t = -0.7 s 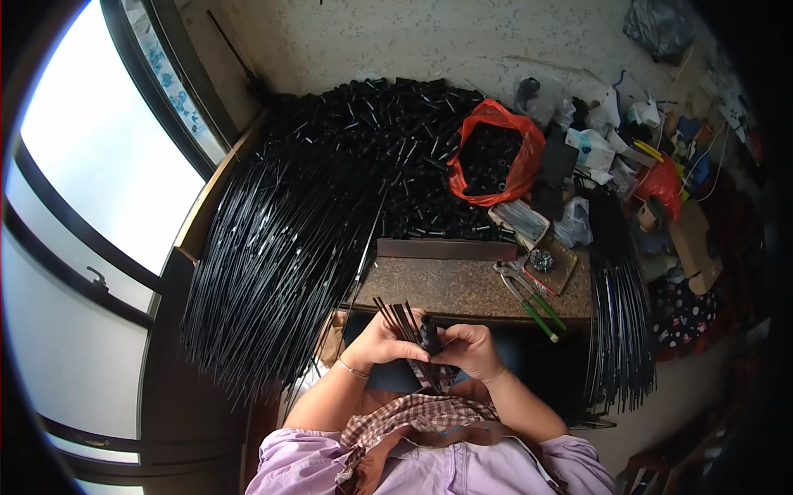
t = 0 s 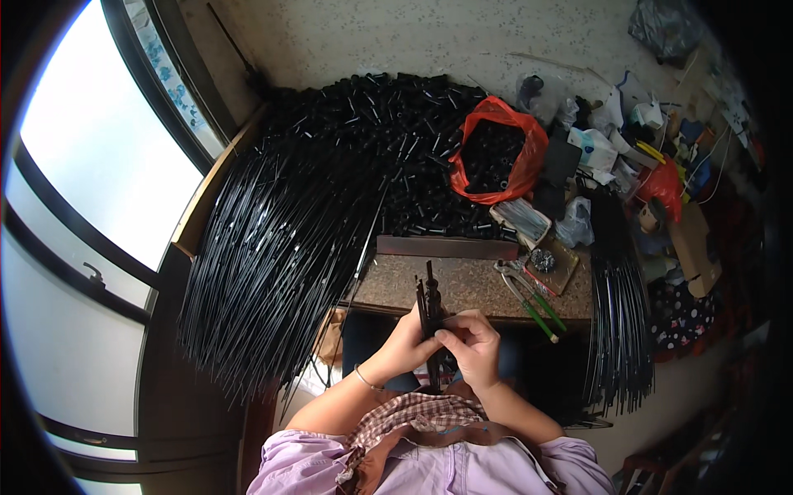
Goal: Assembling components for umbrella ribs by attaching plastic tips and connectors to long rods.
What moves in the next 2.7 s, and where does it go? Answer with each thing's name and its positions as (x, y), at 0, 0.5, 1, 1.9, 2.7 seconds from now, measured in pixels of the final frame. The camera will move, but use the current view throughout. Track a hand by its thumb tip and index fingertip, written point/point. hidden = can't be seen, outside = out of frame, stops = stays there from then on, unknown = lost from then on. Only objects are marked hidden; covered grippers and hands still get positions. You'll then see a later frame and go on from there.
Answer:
bundle of black umbrella ribs with runner: (430, 319) (429, 317) (429, 316) (403, 304) (380, 284)
green-handled pliers: (530, 299) (530, 299) (530, 299) (528, 296) (476, 340)
left hand: (446, 334)/(444, 316) (450, 329)/(444, 319) (444, 328)/(444, 317) (440, 324)/(422, 318) (437, 342)/(400, 246)
right hand: (444, 327)/(454, 318) (460, 314)/(469, 314) (436, 329)/(454, 310) (527, 321)/(537, 296) (510, 378)/(504, 367)

